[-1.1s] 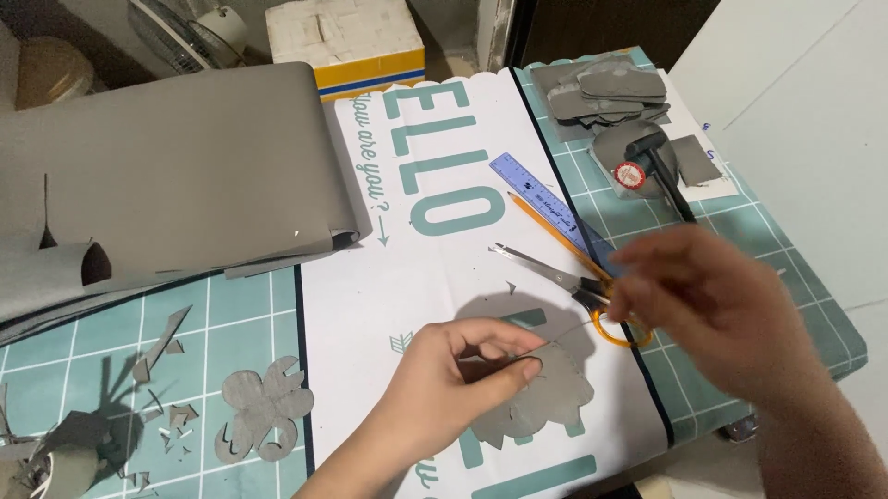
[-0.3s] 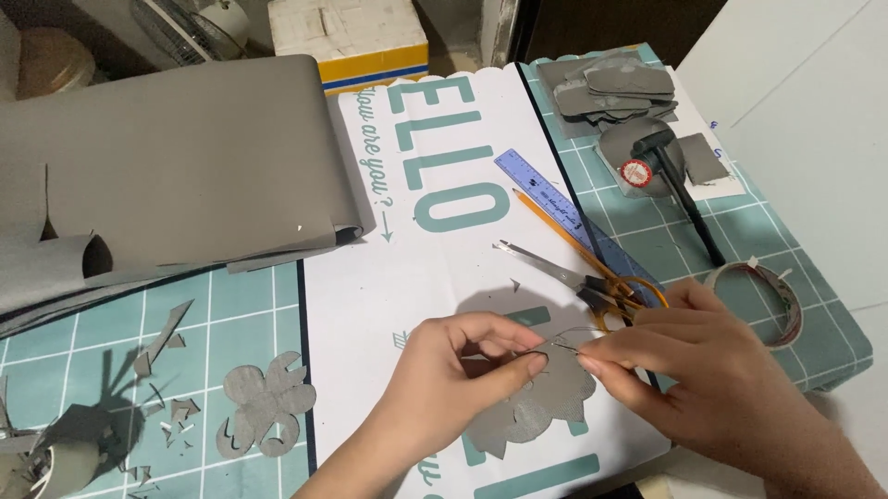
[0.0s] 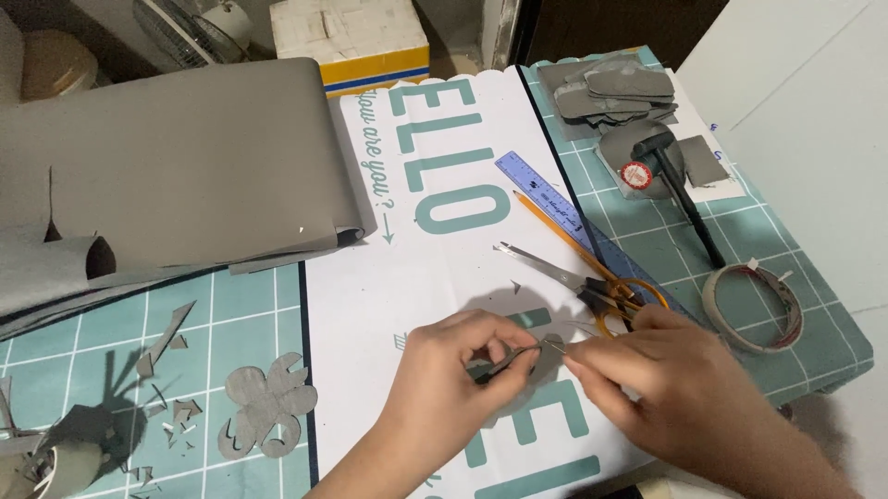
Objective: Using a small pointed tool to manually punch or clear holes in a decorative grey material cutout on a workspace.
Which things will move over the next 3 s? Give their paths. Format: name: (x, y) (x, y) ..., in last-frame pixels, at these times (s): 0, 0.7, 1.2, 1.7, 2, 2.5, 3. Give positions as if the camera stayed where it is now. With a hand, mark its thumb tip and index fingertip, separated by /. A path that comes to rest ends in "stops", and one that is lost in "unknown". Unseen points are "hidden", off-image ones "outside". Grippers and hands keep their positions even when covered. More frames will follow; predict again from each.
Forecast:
grey scalloped decorative cutout: (511, 363) (504, 339) (506, 324) stops
thin metal needle tool: (556, 348) (570, 341) (583, 372) (576, 368) stops
left hand: (531, 359)/(533, 350) (514, 333)/(518, 323) (509, 376)/(528, 362) (519, 375)/(526, 374) stops
right hand: (576, 364)/(589, 379) (595, 359)/(593, 360) (645, 346)/(603, 363) (644, 341)/(597, 358) (633, 342)/(598, 353) stops

